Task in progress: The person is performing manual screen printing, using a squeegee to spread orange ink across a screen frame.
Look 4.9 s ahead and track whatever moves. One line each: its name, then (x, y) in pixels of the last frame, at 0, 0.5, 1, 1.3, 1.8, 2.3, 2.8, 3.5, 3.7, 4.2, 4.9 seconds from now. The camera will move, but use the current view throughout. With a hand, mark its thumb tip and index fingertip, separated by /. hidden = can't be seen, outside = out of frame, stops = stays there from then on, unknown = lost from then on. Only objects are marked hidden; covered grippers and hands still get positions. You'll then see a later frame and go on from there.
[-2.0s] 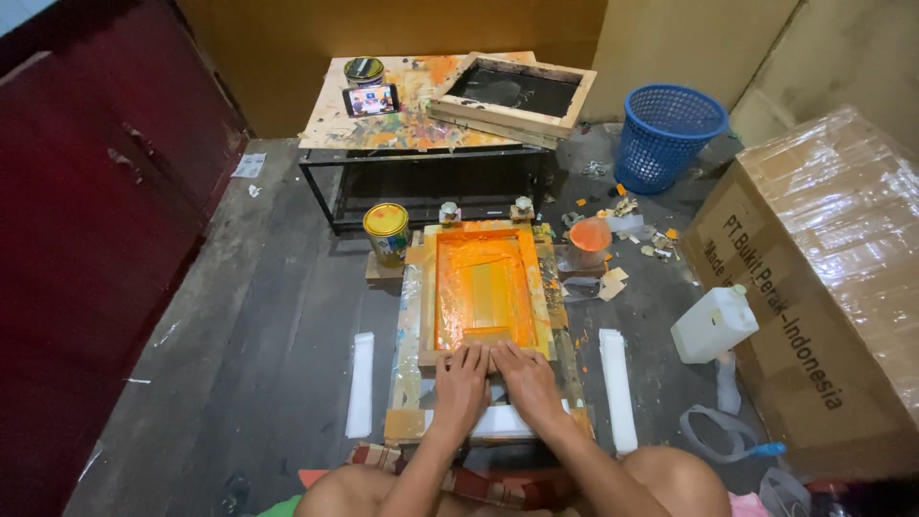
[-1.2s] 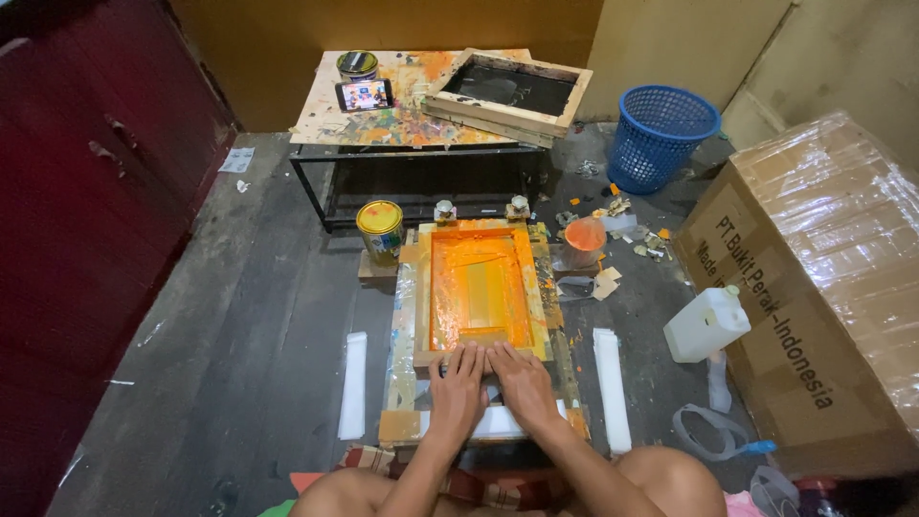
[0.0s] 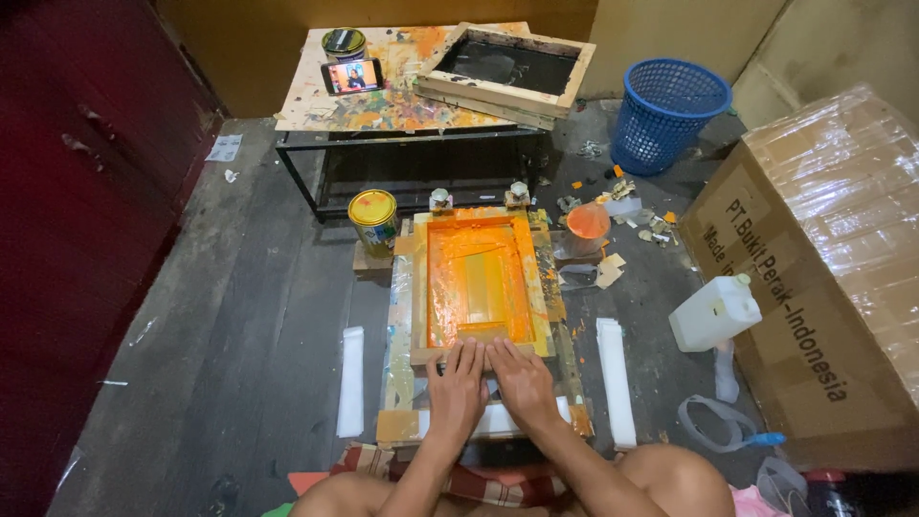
wooden squeegee: (481, 340) (480, 339) (480, 312) (474, 268) (474, 253) (482, 318) (482, 342) stops
left hand: (481, 382)/(479, 344) (478, 365)/(478, 339) (474, 322)/(479, 311) (468, 270)/(472, 266) (468, 252)/(470, 251) (473, 327)/(475, 321) (471, 348)/(476, 346) (484, 376)/(480, 344) (479, 383)/(480, 345) stops
right hand: (494, 373)/(491, 346) (497, 369)/(489, 344) (494, 322)/(482, 308) (489, 280)/(477, 265) (486, 264)/(473, 247) (494, 327)/(484, 318) (500, 352)/(487, 348) (495, 374)/(489, 346) (494, 378)/(491, 347) (494, 376)/(490, 346) (496, 370)/(490, 344)

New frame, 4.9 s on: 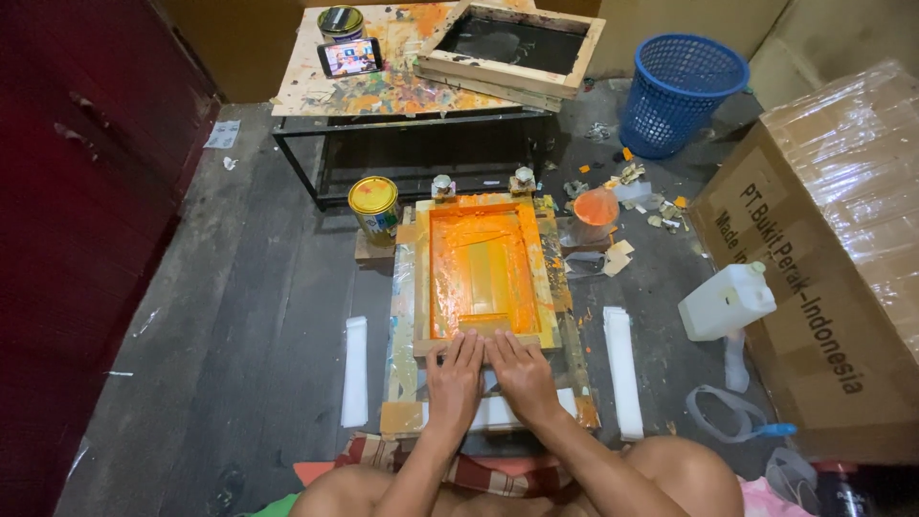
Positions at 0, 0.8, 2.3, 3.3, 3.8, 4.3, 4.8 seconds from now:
wooden squeegee: (484, 332) (488, 304) (490, 331) stops
left hand: (477, 372)/(479, 337) (481, 317)/(486, 301) (478, 343)/(487, 332) (486, 373)/(485, 339) stops
right hand: (498, 364)/(492, 337) (499, 314)/(487, 302) (509, 342)/(500, 338) (510, 374)/(501, 339) stops

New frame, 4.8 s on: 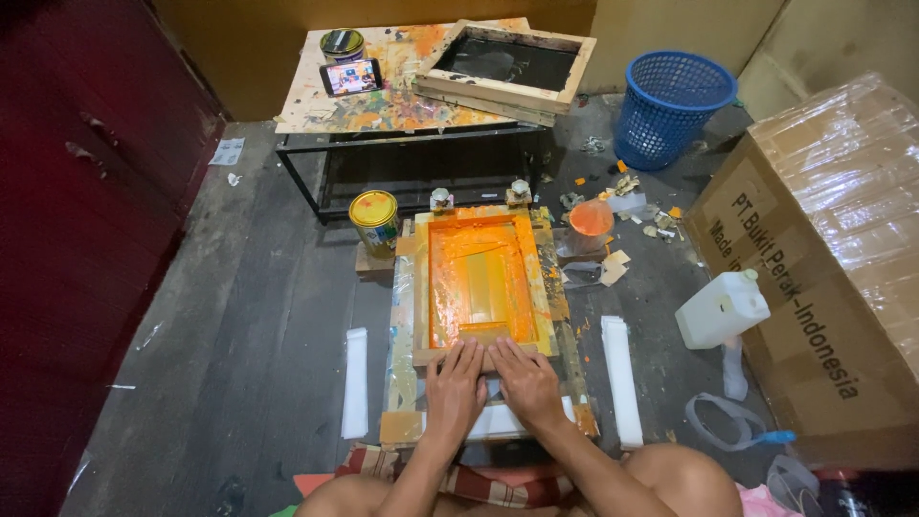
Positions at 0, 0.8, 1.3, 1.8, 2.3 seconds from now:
wooden squeegee: (482, 339) (484, 338) (475, 271) (474, 262) (484, 324)
left hand: (479, 381)/(479, 346) (479, 354)/(479, 335) (468, 271)/(472, 269) (466, 264)/(470, 262) (470, 329)/(470, 328)
right hand: (504, 379)/(493, 345) (502, 361)/(490, 333) (490, 284)/(480, 270) (488, 273)/(476, 258) (502, 336)/(492, 328)

